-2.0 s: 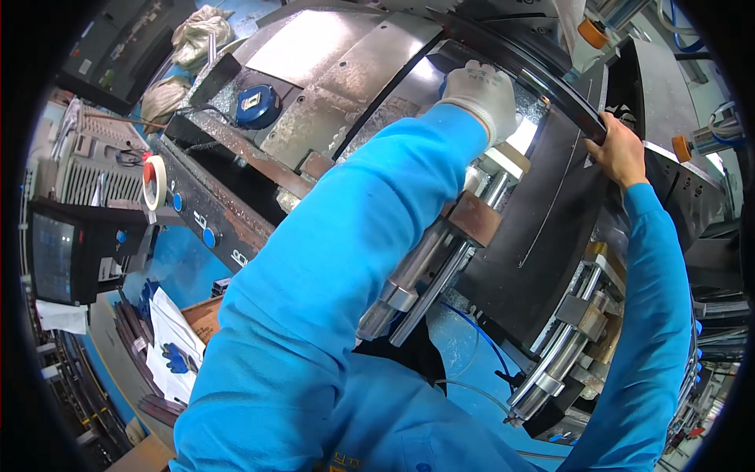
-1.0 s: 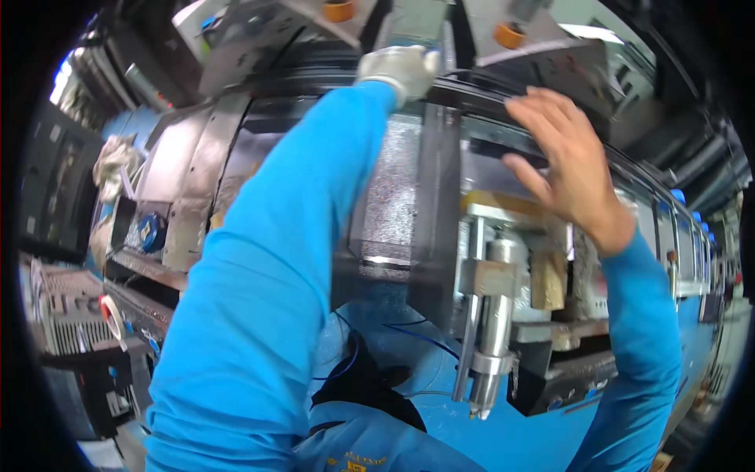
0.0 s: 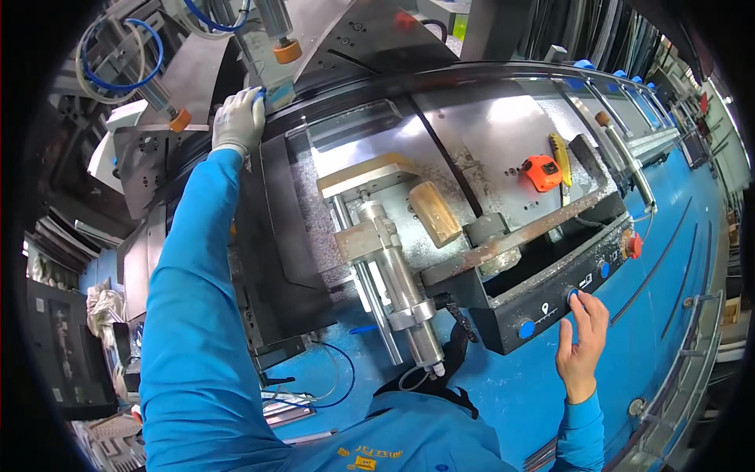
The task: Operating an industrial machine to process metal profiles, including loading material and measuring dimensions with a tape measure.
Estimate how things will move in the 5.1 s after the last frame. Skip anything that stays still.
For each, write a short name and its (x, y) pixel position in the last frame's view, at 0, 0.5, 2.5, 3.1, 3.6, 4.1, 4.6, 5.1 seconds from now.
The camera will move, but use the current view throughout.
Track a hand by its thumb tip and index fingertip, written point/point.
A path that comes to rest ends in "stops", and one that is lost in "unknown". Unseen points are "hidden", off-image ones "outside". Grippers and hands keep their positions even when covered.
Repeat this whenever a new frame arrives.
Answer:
long dark metal profile: (377, 87) (395, 86) hidden hidden hidden hidden hidden hidden
left hand: (259, 104)/(258, 93) (256, 102)/(254, 87) outside outside outside outside/(504, 470) stops
right hand: (564, 325)/(571, 298) (563, 325)/(581, 294) (548, 242)/(548, 211) unknown

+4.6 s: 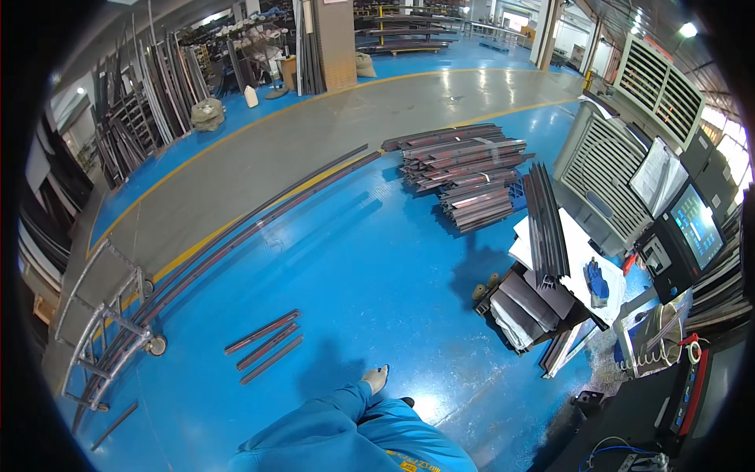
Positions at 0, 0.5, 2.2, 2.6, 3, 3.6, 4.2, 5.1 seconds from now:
left hand: (385, 366)/(380, 377) (386, 371)/(382, 384) (392, 373)/(388, 383) (390, 374)/(387, 384) (382, 374)/(378, 376) (395, 361)/(394, 373) (404, 361)/(400, 370) (446, 380)/(434, 386)
right hand: (413, 403)/(404, 401) outside unknown

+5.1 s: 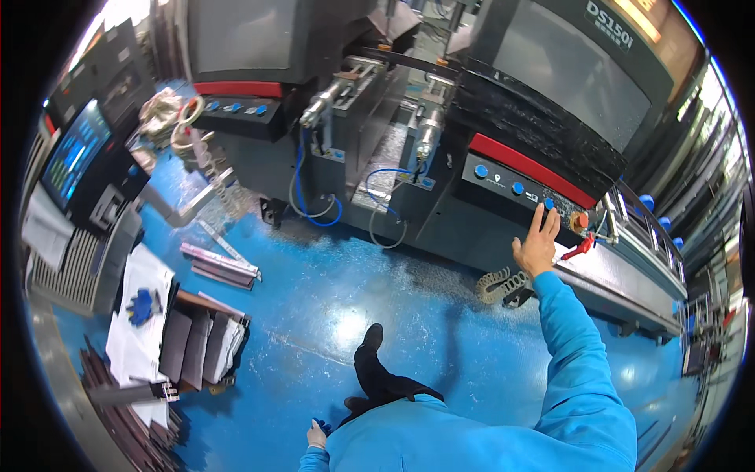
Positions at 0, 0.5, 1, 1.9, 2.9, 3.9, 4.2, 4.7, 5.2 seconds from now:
short cut dark metal profile: hidden hidden hidden (381, 37) (386, 63) (388, 61) (389, 42) (290, 57) (163, 207)
left hand: (308, 417)/(321, 420) (273, 301)/(283, 310) (348, 252)/(352, 249) (329, 107)/(336, 79) (296, 69)/(301, 57) (361, 68)/(353, 66) (361, 73)/(353, 69) (324, 65)/(313, 41) (182, 229)/(160, 210)
right hand: (522, 241)/(543, 206) (511, 243)/(539, 214) (500, 240)/(516, 217) (373, 40)/(371, 46) (394, 73)/(406, 68) (396, 70)/(409, 63) (396, 58)/(410, 53) (336, 59)/(330, 47) (248, 145)/(217, 139)

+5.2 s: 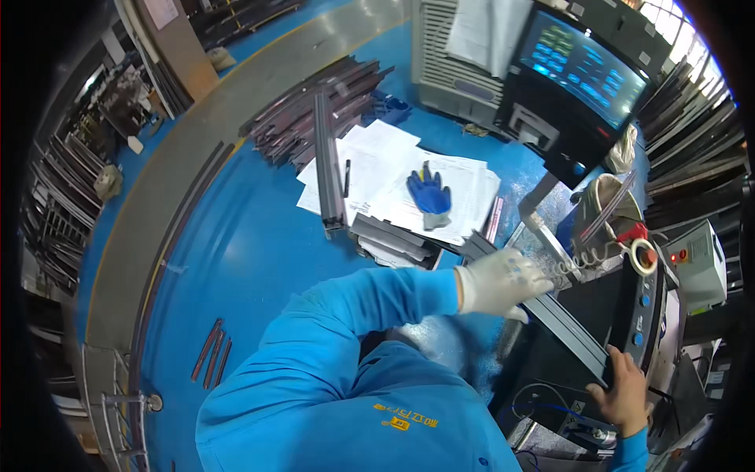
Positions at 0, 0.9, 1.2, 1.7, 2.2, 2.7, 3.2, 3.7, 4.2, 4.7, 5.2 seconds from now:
short cut dark metal profile: (549, 313) (356, 163) (358, 161) (355, 164) (347, 167) hidden hidden hidden hidden hidden hidden
dark rectangular spacer bar: hidden hidden hidden hidden hidden hidden (654, 443) (649, 414) (648, 443) outside outside
left hand: (522, 314)/(547, 285) (284, 364)/(288, 365) (307, 390)/(313, 391) (288, 344)/(295, 346) (346, 320)/(349, 323) (560, 413)/(561, 417) (665, 430)/(661, 434) (663, 399)/(659, 400) (649, 446)/(641, 450) outside outside
right hand: (592, 391)/(610, 350) (365, 185)/(372, 173) (364, 188)/(372, 177) (366, 209)/(373, 194) (404, 289)/(410, 276) outside unknown

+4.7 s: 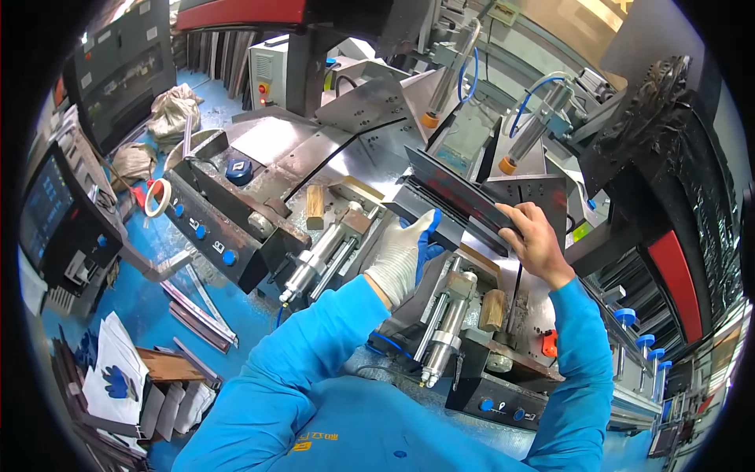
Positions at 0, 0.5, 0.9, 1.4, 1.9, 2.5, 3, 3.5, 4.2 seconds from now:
long dark metal profile: (513, 227) (503, 224) (504, 225) (506, 222) (496, 201) (493, 191) (499, 197) (496, 213) (503, 210)
dark rectangular spacer bar: (425, 215) (425, 213) (426, 211) (436, 208) (438, 195) (438, 192) (443, 198) (433, 209) (356, 134)
left hand: (429, 210)/(429, 213) (439, 215)/(439, 219) (440, 215)/(441, 221) (449, 211)/(448, 215) (454, 197)/(453, 207) (455, 193)/(452, 206) (458, 200)/(454, 214) (443, 211)/(448, 221) (365, 142)/(357, 143)
right hand: (505, 233)/(499, 208) (501, 236)/(496, 209) (502, 236)/(496, 210) (507, 230)/(500, 206) (482, 200)/(480, 181) (482, 196)/(487, 181) (469, 142)/(470, 162) (487, 165)/(479, 175) (564, 270)/(570, 266)

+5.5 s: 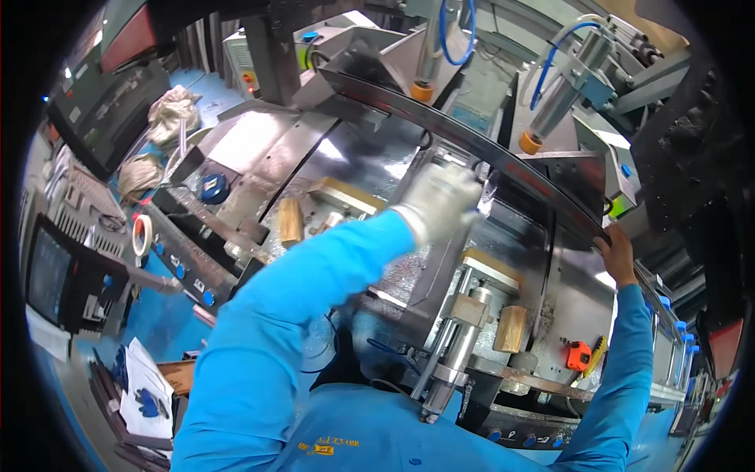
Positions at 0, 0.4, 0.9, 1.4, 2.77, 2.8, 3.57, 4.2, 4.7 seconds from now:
long dark metal profile: (525, 177) (505, 175) (493, 175) (496, 176) (553, 217) (553, 218) (532, 199) (461, 162) (465, 155)
left hand: (465, 210)/(463, 189) (383, 149)/(365, 132) (375, 166)/(357, 159) (378, 169)/(360, 165) (367, 171)/(354, 155) (367, 171)/(354, 155) (367, 171)/(358, 152) (381, 174)/(365, 161) (387, 171)/(370, 163)
right hand: (597, 240)/(602, 234) (586, 241)/(592, 237) (589, 237)/(595, 231) (587, 240)/(592, 233) (576, 240)/(582, 238) (576, 240)/(581, 239) (513, 194)/(511, 187) (462, 172)/(464, 148) (473, 175)/(469, 150)

